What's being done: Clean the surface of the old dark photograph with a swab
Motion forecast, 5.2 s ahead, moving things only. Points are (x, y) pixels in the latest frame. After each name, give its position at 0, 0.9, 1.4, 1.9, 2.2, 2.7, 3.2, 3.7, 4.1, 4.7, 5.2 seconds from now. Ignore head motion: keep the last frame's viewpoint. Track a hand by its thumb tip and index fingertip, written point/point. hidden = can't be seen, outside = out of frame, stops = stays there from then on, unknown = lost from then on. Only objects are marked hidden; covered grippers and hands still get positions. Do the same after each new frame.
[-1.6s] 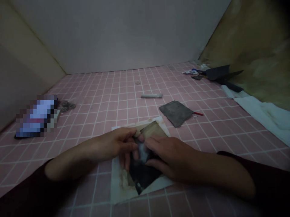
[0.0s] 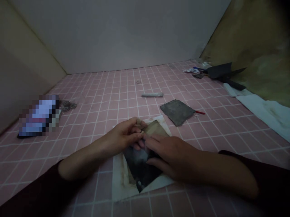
left hand: (145, 137)/(145, 131) (144, 140)/(144, 136) (144, 139)/(144, 134) (145, 137)/(144, 131) (144, 138)/(145, 132) (144, 140)/(144, 132) (144, 143)/(144, 138) (144, 136)/(144, 133) (144, 136)/(143, 133) (144, 141)/(144, 136) (143, 134)/(144, 129)

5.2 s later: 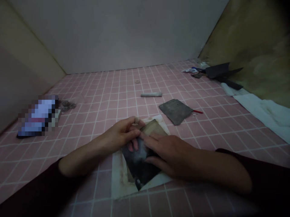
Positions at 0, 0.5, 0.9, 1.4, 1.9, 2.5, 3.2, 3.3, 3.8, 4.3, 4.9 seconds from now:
small pale ring: hidden hidden hidden hidden hidden hidden hidden hidden (138, 133) (138, 136) (140, 141)
left hand: (142, 133)/(143, 129) (144, 140)/(143, 137) (144, 139)/(143, 137) (144, 140)/(144, 135) (144, 134)/(145, 128) (144, 140)/(143, 135) (143, 143)/(143, 138) (143, 139)/(144, 132) (140, 130)/(145, 133) (139, 134)/(146, 134) (139, 138)/(148, 135)

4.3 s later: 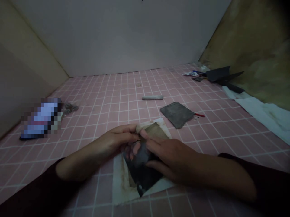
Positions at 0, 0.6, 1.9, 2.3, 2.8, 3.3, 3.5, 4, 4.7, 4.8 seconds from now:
small pale ring: (139, 139) (142, 144) (149, 135) (152, 134) (150, 135) (145, 130) (144, 129) (138, 140) (139, 137) (140, 138)
left hand: (140, 137)/(148, 137) (141, 142)/(150, 138) (145, 139)/(149, 136) (148, 145)/(148, 137) (147, 144)/(145, 143) (144, 137)/(142, 135) (144, 137)/(142, 129) (159, 171)/(160, 170) (159, 173)/(158, 174) (159, 172)/(158, 174)
right hand: (150, 165)/(142, 153) (149, 161)/(141, 152) (149, 136)/(149, 140) (149, 134)/(152, 144) (148, 137)/(153, 147) (152, 140)/(143, 136) (150, 142)/(140, 133) (154, 140)/(142, 136) (148, 141)/(146, 143) (147, 140)/(146, 143)

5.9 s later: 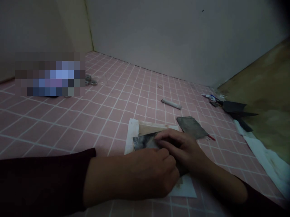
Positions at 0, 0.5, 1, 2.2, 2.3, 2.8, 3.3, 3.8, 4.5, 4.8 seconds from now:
small pale ring: (156, 141) (161, 135) hidden hidden hidden hidden hidden hidden hidden hidden
right hand: (161, 142)/(156, 142) (164, 138)/(158, 129) (161, 134)/(154, 128) (157, 133)/(149, 132) (157, 135)/(148, 134) (159, 130)/(150, 130) (154, 134)/(146, 132) stops

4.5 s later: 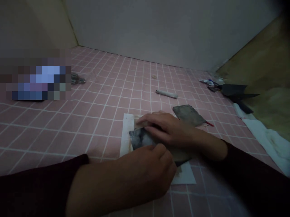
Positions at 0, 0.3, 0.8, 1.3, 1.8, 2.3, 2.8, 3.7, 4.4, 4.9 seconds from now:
right hand: (151, 128)/(140, 127) (149, 129)/(139, 128) (154, 122)/(144, 121) (148, 131)/(140, 127) (151, 125)/(142, 122) (151, 126)/(141, 124) (150, 127)/(141, 127) (150, 126)/(141, 124) (150, 125)/(139, 122) (149, 125)/(140, 122)

